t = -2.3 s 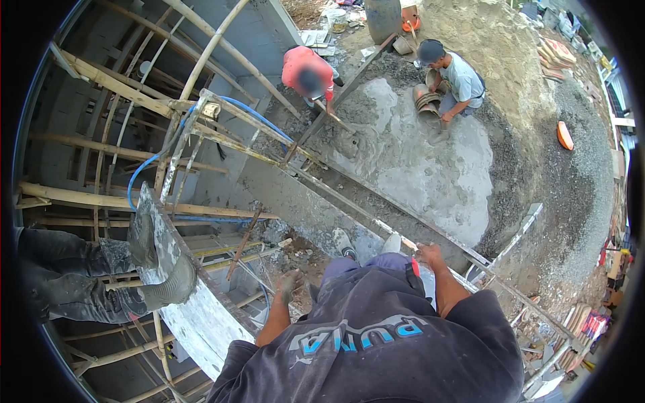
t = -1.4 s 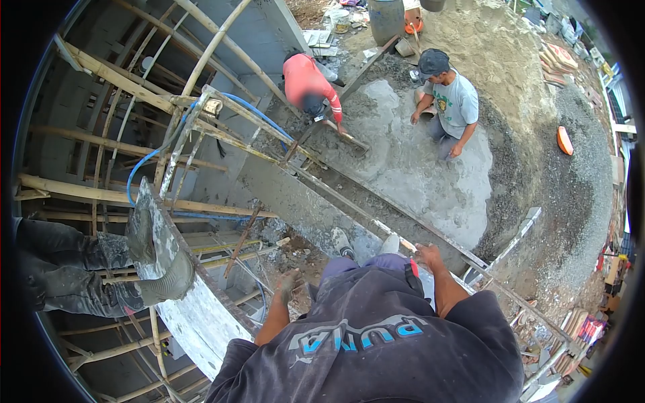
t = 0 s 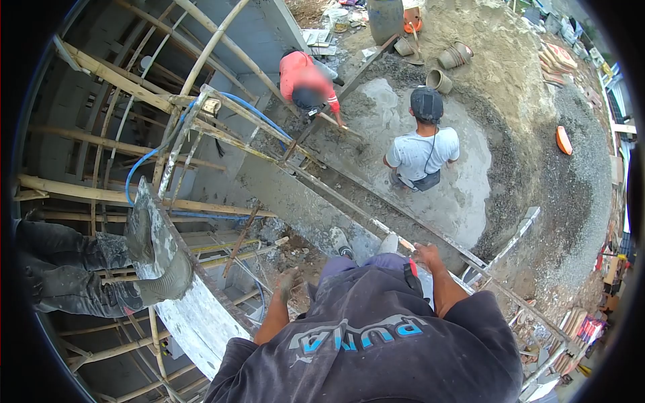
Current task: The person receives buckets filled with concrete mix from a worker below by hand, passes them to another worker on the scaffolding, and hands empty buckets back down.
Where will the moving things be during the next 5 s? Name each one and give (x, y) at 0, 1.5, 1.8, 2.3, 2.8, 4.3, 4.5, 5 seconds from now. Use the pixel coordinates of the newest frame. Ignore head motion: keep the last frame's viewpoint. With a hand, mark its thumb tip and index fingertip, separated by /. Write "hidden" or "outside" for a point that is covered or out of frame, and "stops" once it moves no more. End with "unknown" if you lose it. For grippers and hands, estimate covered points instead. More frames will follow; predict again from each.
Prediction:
cement-coated bucket with wire handle: hidden hidden hidden hidden hidden (324, 186) (298, 188) (110, 220)
left hand: (297, 269)/(297, 270) (300, 267)/(299, 268) (300, 267)/(299, 269) (299, 268)/(299, 268) (300, 268)/(300, 269) (329, 203)/(320, 202) (297, 199)/(286, 202) unknown
right hand: (415, 245)/(417, 248) (418, 246)/(419, 248) (417, 248)/(419, 251) (416, 248)/(417, 250) (416, 250)/(417, 252) (374, 259)/(374, 262) (372, 251)/(373, 254) (401, 233)/(403, 237)

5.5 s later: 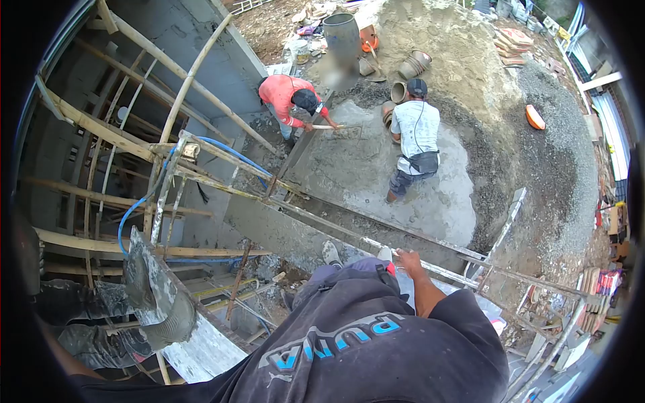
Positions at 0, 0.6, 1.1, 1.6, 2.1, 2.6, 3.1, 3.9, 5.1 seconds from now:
cement-coated orange bucket: hidden hidden hidden (337, 141) (314, 165) (307, 202) (285, 205) (72, 249) hidden
left hand: (41, 117)/(36, 113) (260, 169)/(247, 150) (288, 290)/(289, 294) (306, 221)/(303, 222) (324, 165)/(321, 152) (315, 212)/(315, 205) (286, 221)/(284, 222) unknown
right hand: (397, 252)/(399, 255) (425, 256)/(428, 259) (419, 263)/(420, 267) (353, 260)/(356, 264) (348, 288)/(349, 293) (350, 284)/(350, 289) (344, 270)/(348, 271) (134, 240)/(130, 237) (427, 276)/(428, 277)

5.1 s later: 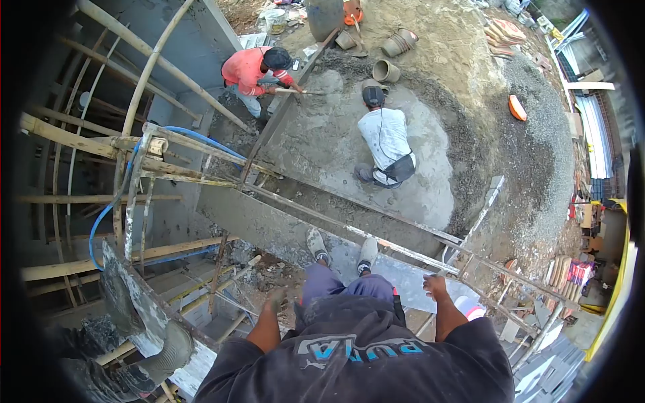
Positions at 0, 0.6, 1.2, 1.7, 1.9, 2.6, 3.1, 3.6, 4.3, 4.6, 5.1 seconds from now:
cement-coated gray bucket: hidden (333, 134) (333, 134) (301, 168) (297, 172) (304, 217) outside hidden hidden hidden hidden
left hand: (288, 287)/(286, 290) (302, 207)/(301, 210) (317, 185)/(308, 178) (306, 193)/(310, 188) (310, 201)/(313, 193) (276, 249)/(259, 257) unknown
right hand: (423, 278)/(424, 279) (347, 257)/(350, 259) (345, 289)/(350, 293) (348, 293)/(353, 297) (348, 292)/(353, 297) (342, 265)/(338, 267) (242, 285)/(209, 285) (164, 318)/(162, 302) (458, 273)/(457, 276) (415, 281)/(414, 283) (367, 271)/(368, 273)

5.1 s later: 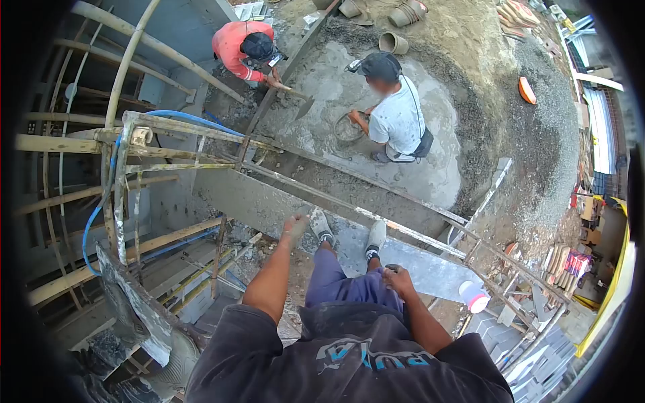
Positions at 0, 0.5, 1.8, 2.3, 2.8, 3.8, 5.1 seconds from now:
cement-coated gray bucket: (349, 130) (349, 130) (391, 387) hidden hidden hidden hidden
cement-coated orange bucket: hidden hidden hidden hidden hidden (368, 132) (316, 166)
left hand: (308, 216)/(306, 219) (325, 151)/(322, 137) (275, 300)/(259, 308) unknown
right hand: (385, 270)/(384, 271) (365, 289)/(367, 293) (354, 262)/(345, 261) (246, 395)/(195, 369) (165, 384)/(145, 326) (406, 276)/(406, 275) (370, 291)/(368, 294)

